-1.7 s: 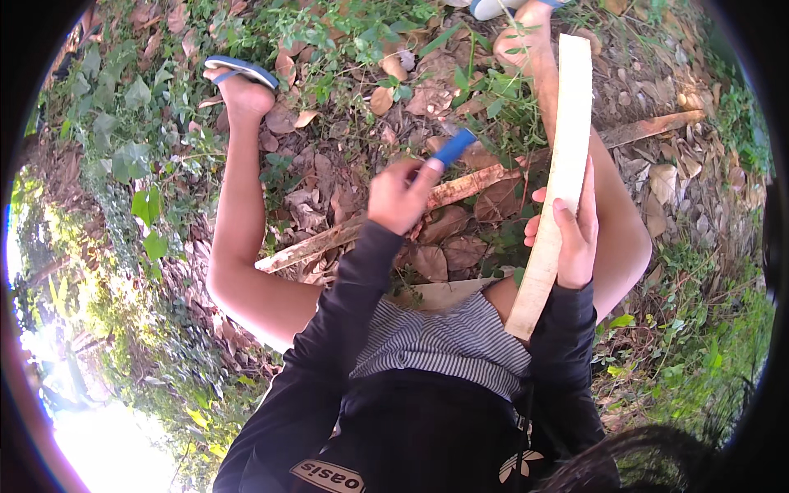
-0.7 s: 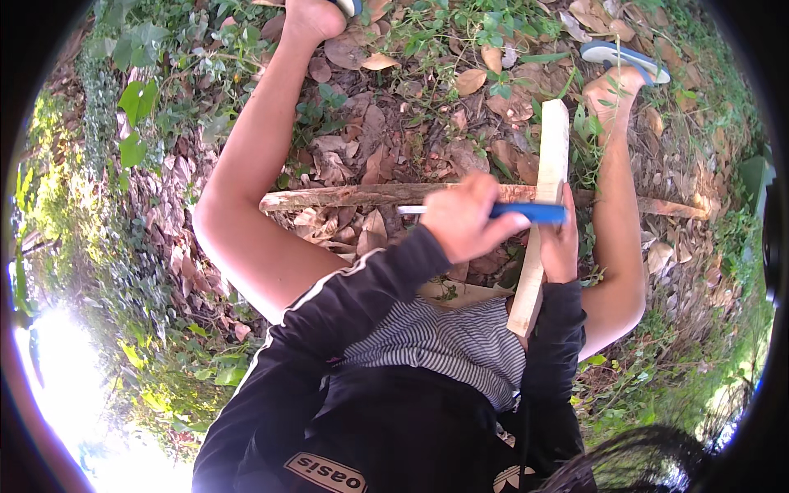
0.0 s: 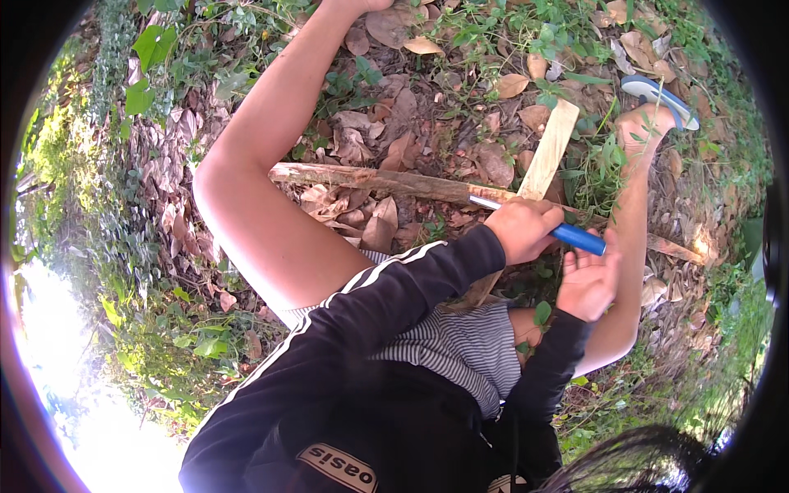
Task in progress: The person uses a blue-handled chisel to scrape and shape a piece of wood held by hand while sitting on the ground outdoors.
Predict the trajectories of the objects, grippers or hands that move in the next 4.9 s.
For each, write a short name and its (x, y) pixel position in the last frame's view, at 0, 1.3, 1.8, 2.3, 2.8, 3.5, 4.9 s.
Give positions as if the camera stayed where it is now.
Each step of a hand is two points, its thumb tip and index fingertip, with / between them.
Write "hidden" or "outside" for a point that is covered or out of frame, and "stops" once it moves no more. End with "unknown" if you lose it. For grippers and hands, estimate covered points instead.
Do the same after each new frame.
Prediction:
blue-handled chisel: (552, 229) (555, 226) (556, 233) (558, 227) (548, 224) (402, 169) hidden
pale wooden plank: (530, 200) (565, 206) (618, 302) (625, 338) (596, 314) (575, 275) (490, 240)
left hand: (553, 238)/(558, 220) (561, 241)/(569, 222) (568, 253)/(576, 226) (571, 243)/(575, 223) (558, 233)/(566, 216) (440, 164)/(423, 175) (456, 190)/(458, 178)
right hand: (605, 247)/(593, 229) (555, 224)/(563, 209) (601, 337)/(632, 306) (602, 364)/(632, 345) (568, 360)/(600, 334) (563, 313)/(583, 278) (551, 360)/(560, 331)

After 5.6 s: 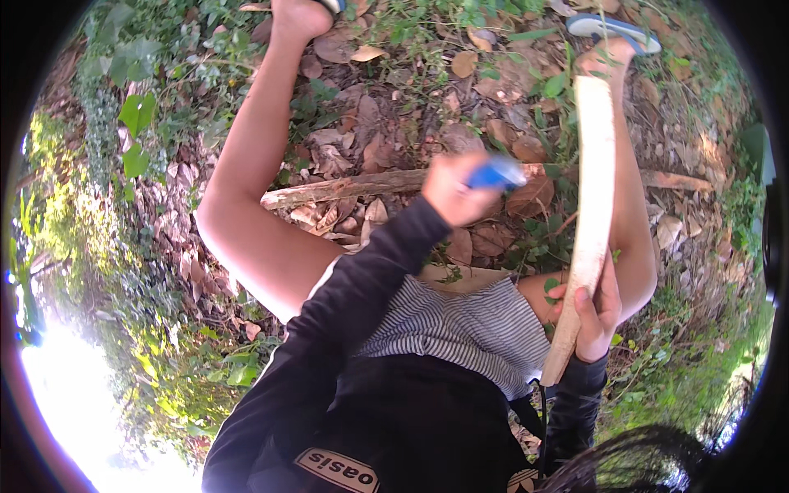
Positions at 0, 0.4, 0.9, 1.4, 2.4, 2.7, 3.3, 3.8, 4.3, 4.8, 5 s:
blue-handled chisel: (481, 179) (532, 223) (531, 210) (519, 172) (358, 144) (363, 147) (390, 152) (363, 137) (524, 217) (521, 193) (514, 184)
pale wooden plank: (593, 228) (621, 245) (647, 279) (579, 269) (566, 244) (558, 229) (440, 118) (563, 196) (604, 237) (635, 260) (585, 261)
left hand: (498, 185)/(493, 177) (529, 221)/(527, 212) (529, 204)/(525, 196) (516, 176)/(512, 168) (389, 126)/(374, 150) (394, 129)/(380, 153) (401, 148)/(393, 129) (362, 103)/(366, 137) (518, 217)/(520, 205) (517, 190)/(514, 180) (513, 176)/(510, 167)
right hand: (582, 288)/(602, 245) (606, 290)/(622, 256) (621, 310)/(646, 289) (575, 315)/(599, 285) (562, 285)/(579, 251) (555, 282)/(571, 238) (550, 264)/(526, 207) (565, 260)/(577, 212) (597, 277)/(609, 247) (602, 294)/(625, 270) (579, 300)/(599, 271)

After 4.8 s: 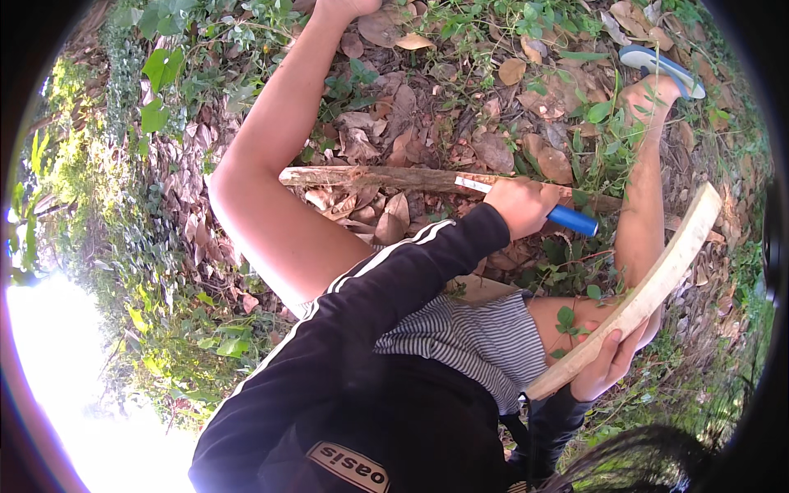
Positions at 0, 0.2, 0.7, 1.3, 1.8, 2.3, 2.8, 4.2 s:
blue-handled chisel: (545, 212) (539, 202) (532, 186) (473, 142) (522, 231) (518, 223) (516, 220) (549, 257)
pale wooden plank: (644, 301) (595, 292) (581, 286) (576, 278) (591, 283) (570, 289) (597, 294) (581, 300)
left hand: (541, 209)/(540, 198) (540, 194)/(539, 184) (535, 190)/(524, 179) (489, 151)/(492, 142) (512, 236)/(517, 219) (510, 223)/(511, 209) (508, 220)/(511, 209) (545, 255)/(544, 244)
right hand: (606, 329)/(632, 308) (582, 330)/(607, 304) (575, 320)/(595, 294) (570, 313)/(589, 284) (583, 313)/(603, 287) (566, 329)/(588, 302) (587, 318)/(607, 295) (577, 324)/(595, 299)

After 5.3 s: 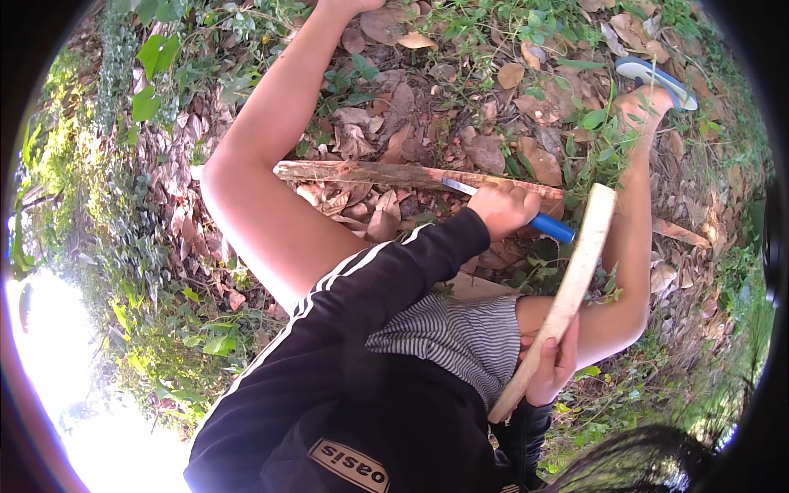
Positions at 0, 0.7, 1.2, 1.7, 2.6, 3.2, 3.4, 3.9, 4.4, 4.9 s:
blue-handled chisel: (528, 217) (507, 196) (536, 222) (532, 214) (509, 192) (522, 218) (528, 219) (525, 208) (521, 206) (518, 201)
pale wooden plank: (567, 302) (550, 289) (579, 293) (584, 298) (563, 291) (568, 290) (574, 292) (593, 297) (589, 297) (585, 293)
left hand: (523, 209)/(521, 202) (504, 193)/(502, 180) (533, 216)/(531, 208) (527, 211)/(526, 200) (503, 193)/(503, 183) (525, 212)/(517, 203) (534, 213)/(523, 205) (520, 205)/(518, 196) (518, 201)/(514, 193) (520, 195)/(517, 187)
right hand: (552, 339)/(575, 312) (554, 323)/(584, 297) (568, 326)/(587, 300) (568, 328)/(588, 303) (551, 321)/(570, 295) (561, 318)/(581, 293) (562, 322)/(582, 296) (572, 330)/(594, 310) (559, 328)/(581, 303) (573, 324)/(591, 298)

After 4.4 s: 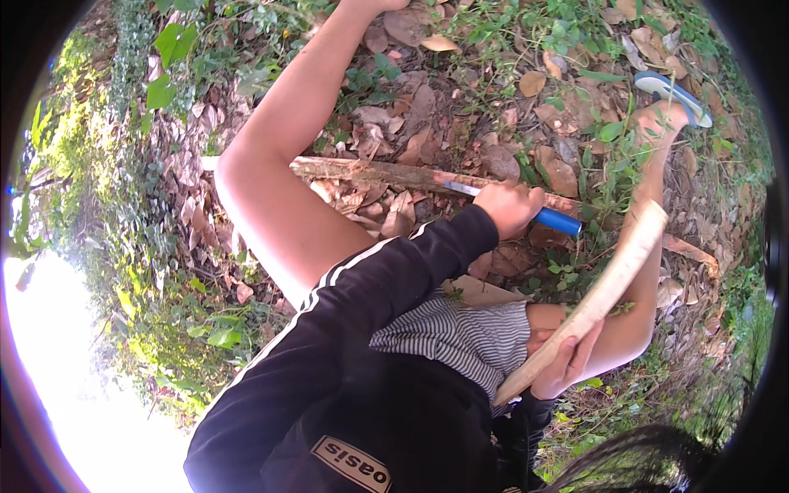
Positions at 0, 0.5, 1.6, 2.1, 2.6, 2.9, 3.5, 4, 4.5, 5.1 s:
blue-handled chisel: (533, 213) (529, 208) (540, 224) (538, 218) (509, 200) (536, 240) (536, 234) (537, 230) (536, 214) (534, 235)
pale wooden plank: (595, 306) (591, 302) (587, 304) (580, 307) (589, 308) (575, 308) (580, 306) (581, 306) (595, 313) (585, 303)
left hand: (529, 208)/(526, 200) (531, 202)/(530, 194) (538, 216)/(540, 208) (529, 214)/(529, 205) (513, 200)/(510, 194) (539, 233)/(532, 227) (541, 228)/(531, 222) (538, 221)/(533, 216) (530, 209)/(528, 203) (532, 226)/(530, 215)

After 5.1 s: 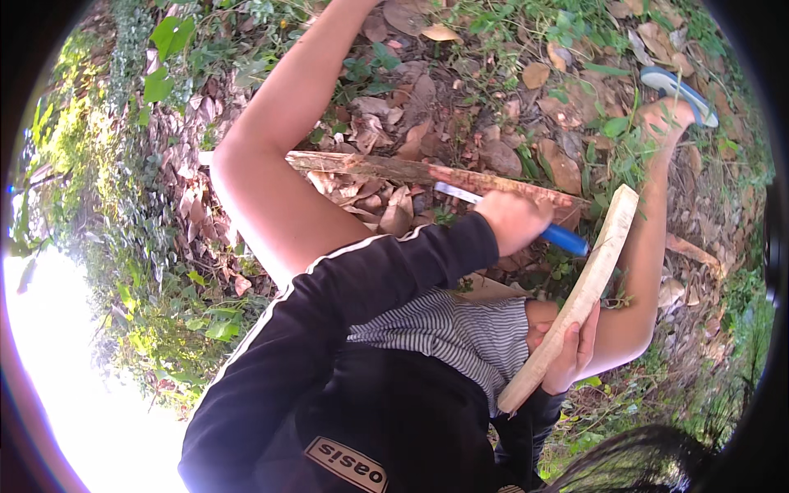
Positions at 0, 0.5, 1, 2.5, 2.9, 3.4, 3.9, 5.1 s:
blue-handled chisel: (533, 228) (534, 221) (510, 191) (519, 210) (516, 204) (529, 227) (532, 228) (518, 210)
pale wooden plank: (584, 298) (579, 295) (551, 297) (569, 299) (553, 298) (575, 299) (580, 301) (561, 297)
left hand: (531, 219)/(529, 208) (540, 215)/(531, 206) (515, 196)/(511, 184) (518, 208)/(518, 196) (509, 200)/(509, 190) (537, 221)/(526, 214) (531, 221)/(528, 213) (521, 212)/(522, 197)
right hand: (573, 325)/(590, 300) (567, 328)/(586, 302) (553, 332)/(570, 304) (558, 336)/(581, 311) (557, 332)/(569, 311) (567, 328)/(585, 303) (573, 328)/(590, 304) (558, 337)/(581, 312)

